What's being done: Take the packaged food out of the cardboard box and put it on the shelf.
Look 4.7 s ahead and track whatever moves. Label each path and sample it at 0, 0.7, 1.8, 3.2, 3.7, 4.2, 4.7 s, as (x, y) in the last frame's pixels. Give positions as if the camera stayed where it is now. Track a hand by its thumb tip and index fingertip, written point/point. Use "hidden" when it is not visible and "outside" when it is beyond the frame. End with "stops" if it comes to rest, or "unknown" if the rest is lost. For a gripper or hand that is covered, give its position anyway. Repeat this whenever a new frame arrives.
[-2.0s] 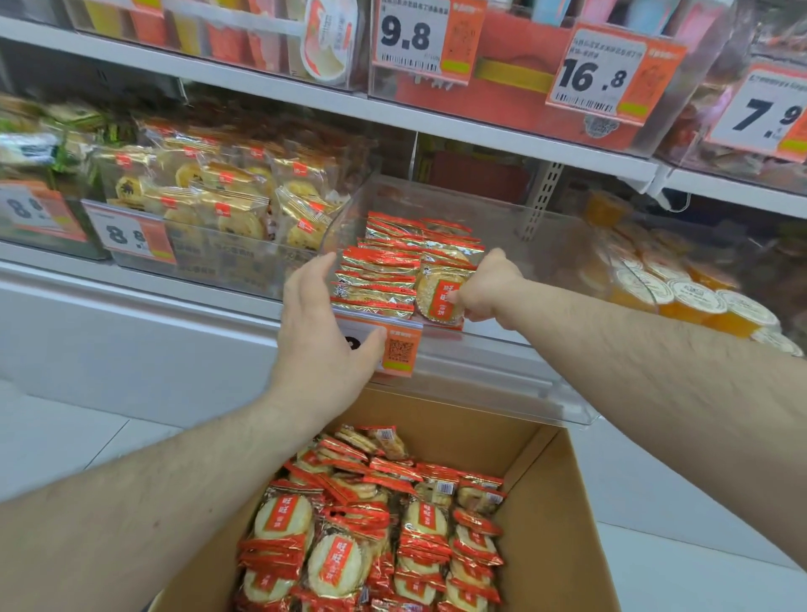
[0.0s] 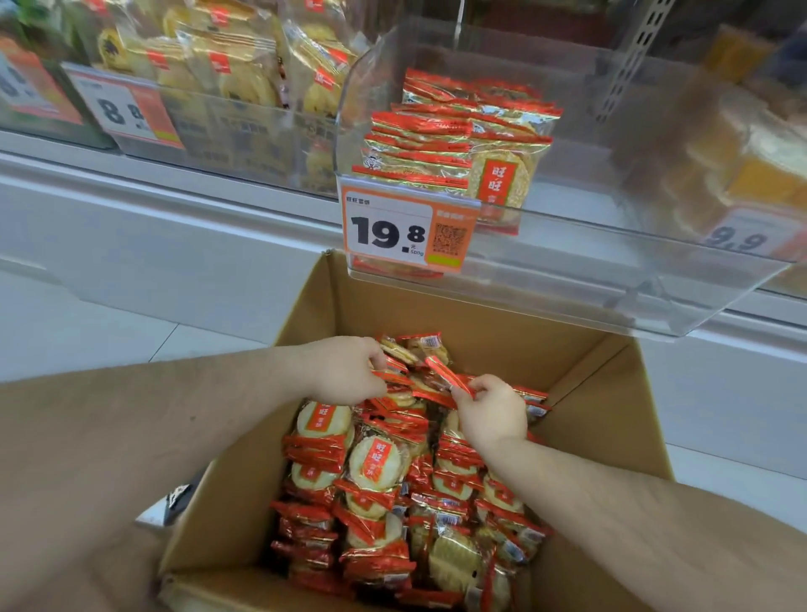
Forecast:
red-edged rice cracker packets: (388, 375) (366, 385) (478, 352) (494, 190) (495, 193) stops
left hand: (384, 386)/(380, 369) (370, 379)/(390, 350) (494, 356)/(502, 292) (410, 219)/(377, 116) (413, 224)/(376, 127) (452, 347)/(467, 331) (384, 390)/(395, 370)
right hand: (456, 383)/(465, 385) (453, 372)/(474, 352) (511, 382)/(559, 307) (492, 180)/(520, 121) (495, 188)/(546, 125) (485, 292)/(486, 300) (448, 426)/(453, 395)

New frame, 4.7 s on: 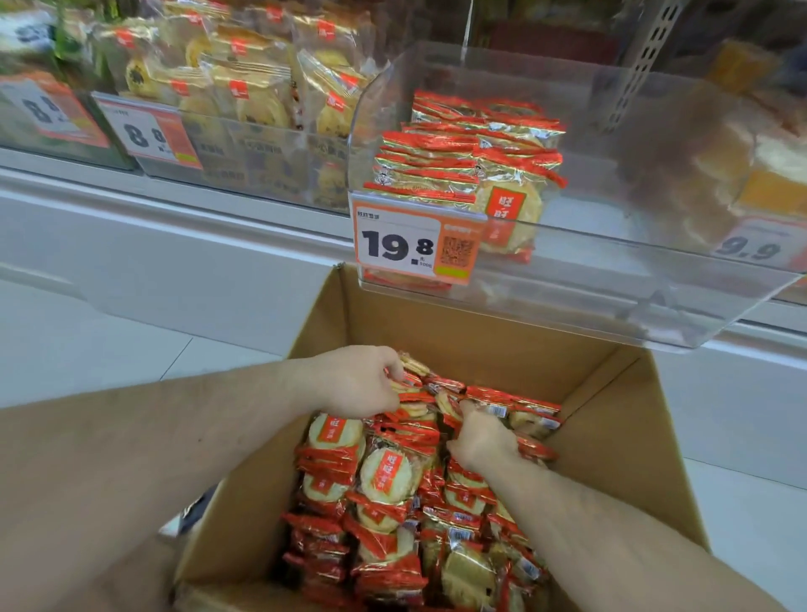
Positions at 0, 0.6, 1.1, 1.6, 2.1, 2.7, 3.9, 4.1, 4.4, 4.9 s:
red-edged rice cracker packets: (401, 385) (396, 378) (360, 382) (402, 385) hidden hidden hidden hidden hidden hidden
red-edged rice cracker packet: (387, 473) (387, 473) (386, 475) (500, 454) (503, 348) (542, 288) (506, 230) stops
left hand: (394, 402)/(405, 382) (407, 358)/(411, 368) (332, 374)/(375, 338) (380, 390)/(413, 335) (472, 358)/(503, 257) (537, 305)/(553, 141) (438, 217)/(376, 115) (451, 235)/(406, 125) (498, 299)/(511, 255) (404, 378)/(410, 358)
right hand: (458, 438)/(463, 407) (412, 389)/(409, 381) (380, 475)/(420, 459) (501, 463)/(518, 423) (499, 350)/(522, 295) (553, 293)/(555, 250) (499, 230)/(542, 161) (505, 228)/(555, 142) (534, 213)/(557, 185) (423, 416)/(416, 393)

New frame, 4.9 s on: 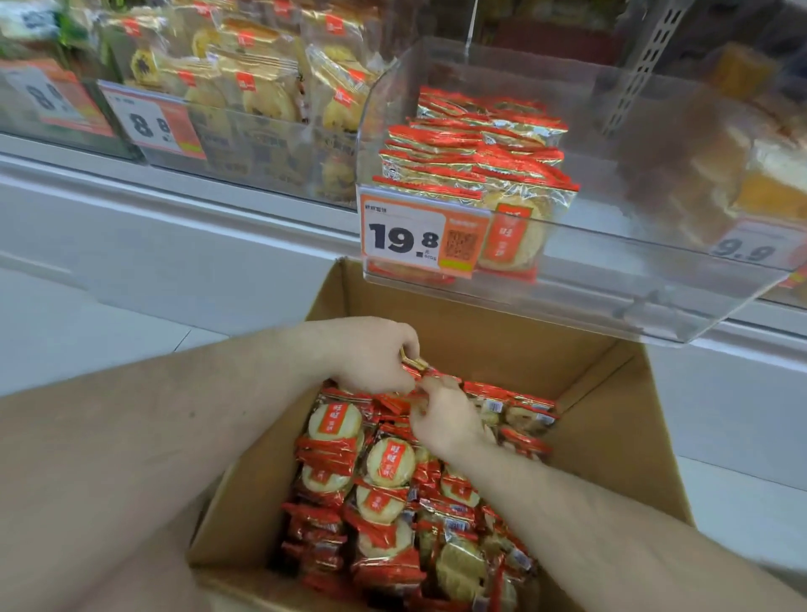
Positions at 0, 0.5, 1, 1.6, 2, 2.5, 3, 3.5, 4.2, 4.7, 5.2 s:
red-edged rice cracker packet: hidden (361, 369) (373, 368) (376, 364) (410, 394) hidden hidden hidden hidden hidden hidden
red-edged rice cracker packet: hidden (408, 391) (413, 401) (437, 400) (469, 364) (466, 352) (574, 212) (564, 220) (506, 250) stops
left hand: (404, 371)/(410, 352) (405, 338)/(391, 327) (376, 370)/(381, 315) (394, 313)/(408, 331) (413, 293)/(441, 352) (476, 374)/(527, 225) (501, 207)/(479, 79) (433, 220)/(389, 127) (439, 218)/(394, 129) (457, 335)/(466, 324) (404, 385)/(407, 363)
right hand: (422, 410)/(414, 387) (436, 399)/(430, 396) (415, 414)/(398, 394) (466, 407)/(450, 394) (510, 405)/(495, 364) (499, 353)/(523, 249) (601, 226)/(607, 170) (570, 209)/(570, 157) (519, 205)/(522, 223) (477, 320)/(477, 328) (427, 431)/(421, 418)

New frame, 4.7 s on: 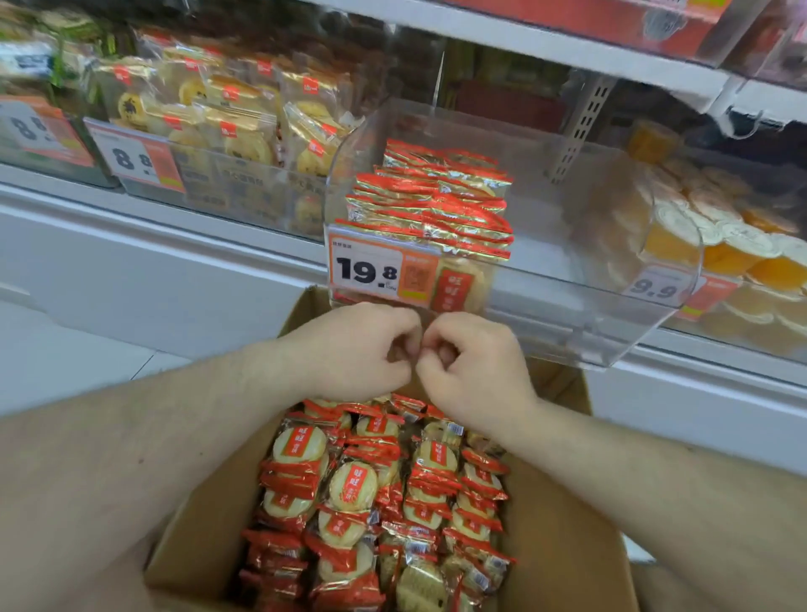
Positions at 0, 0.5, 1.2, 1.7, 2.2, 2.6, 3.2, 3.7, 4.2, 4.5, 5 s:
red-edged rice cracker packet: hidden (357, 394) (330, 397) (339, 394) hidden hidden hidden hidden hidden hidden hidden
red-edged rice cracker packet: hidden (375, 431) (373, 439) (401, 430) (410, 385) (430, 358) (546, 222) (542, 199) (518, 201) stops
left hand: (411, 360)/(418, 350) (365, 407)/(369, 386) (336, 385)/(359, 338) (359, 355)/(366, 346) (435, 375)/(422, 337) (444, 363)/(458, 276) (495, 231)/(480, 144) (459, 213)/(447, 211) (460, 210)/(446, 215) (460, 206)/(449, 210) (486, 213)/(480, 207)
right hand: (427, 346)/(428, 353) (390, 455)/(384, 442) (380, 439)/(381, 420) (424, 437)/(435, 446) (424, 438)/(437, 441) (441, 369)/(487, 321) (550, 235)/(560, 223) (531, 201)/(560, 198) (516, 200)/(526, 207) (503, 220)/(510, 210) (545, 183)/(541, 186)

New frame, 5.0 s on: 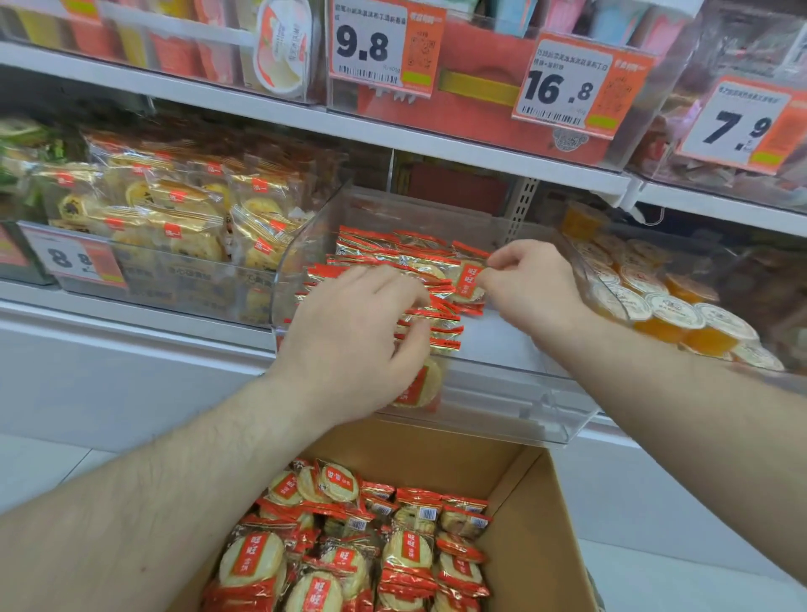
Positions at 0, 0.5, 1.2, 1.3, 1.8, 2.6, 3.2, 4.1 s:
red-edged rice cracker packet: hidden hidden (357, 604) (339, 576) (291, 497) (340, 484) hidden hidden
red-edged rice cracker packet: hidden hidden (335, 567) (336, 567) (338, 565) (388, 515) (423, 434) (476, 292)
left hand: (426, 315)/(423, 305) (356, 494)/(364, 486) (320, 515)/(330, 485) (329, 517)/(337, 464) (275, 488)/(319, 423) (329, 515)/(382, 414) (410, 460)/(426, 342) (373, 403)/(403, 343)
right hand: (487, 271)/(483, 273) (396, 482)/(388, 489) (363, 609)/(381, 559) (345, 586)/(354, 554) (320, 573)/(369, 561) (407, 538)/(409, 499) (418, 456)/(436, 420) (474, 298)/(489, 293)

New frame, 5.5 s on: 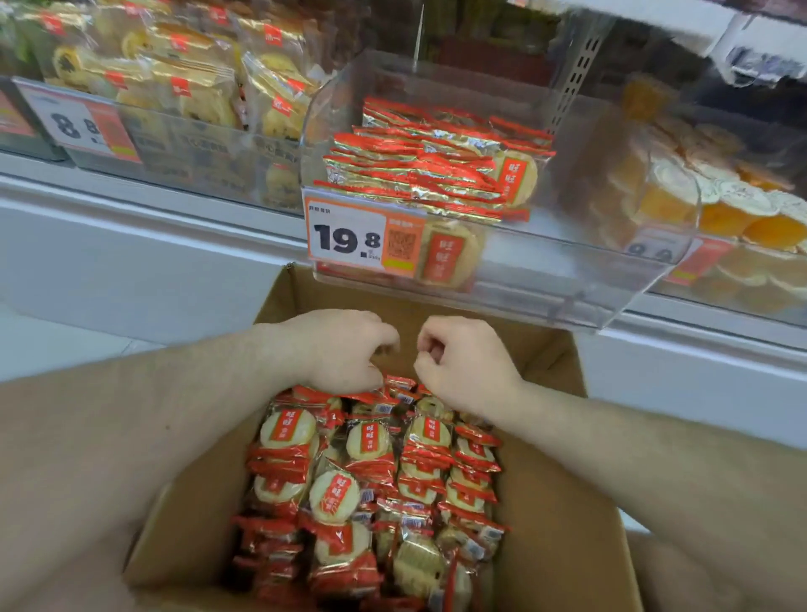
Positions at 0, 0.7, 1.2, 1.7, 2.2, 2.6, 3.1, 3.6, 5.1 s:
red-edged rice cracker packet: hidden (359, 381) (327, 385) (330, 395) (372, 387) hidden hidden hidden hidden
red-edged rice cracker packet: hidden (415, 423) (418, 430) (416, 442) (414, 380) (427, 357) (523, 255) (542, 176) (518, 194)
left hand: (382, 369)/(399, 344) (358, 385)/(361, 363) (334, 371)/(360, 340) (344, 377)/(368, 356) (419, 326)/(418, 351) (424, 380)/(463, 278) (475, 267)/(487, 139) (415, 287)/(440, 218) (417, 286)/(442, 223)
right hand: (423, 351)/(424, 356) (417, 424)/(422, 424) (414, 399)/(417, 398) (429, 440)/(429, 441) (440, 399)/(441, 410) (452, 345)/(488, 312) (522, 266)/(537, 244) (525, 177)/(554, 164) (526, 177)/(535, 192)

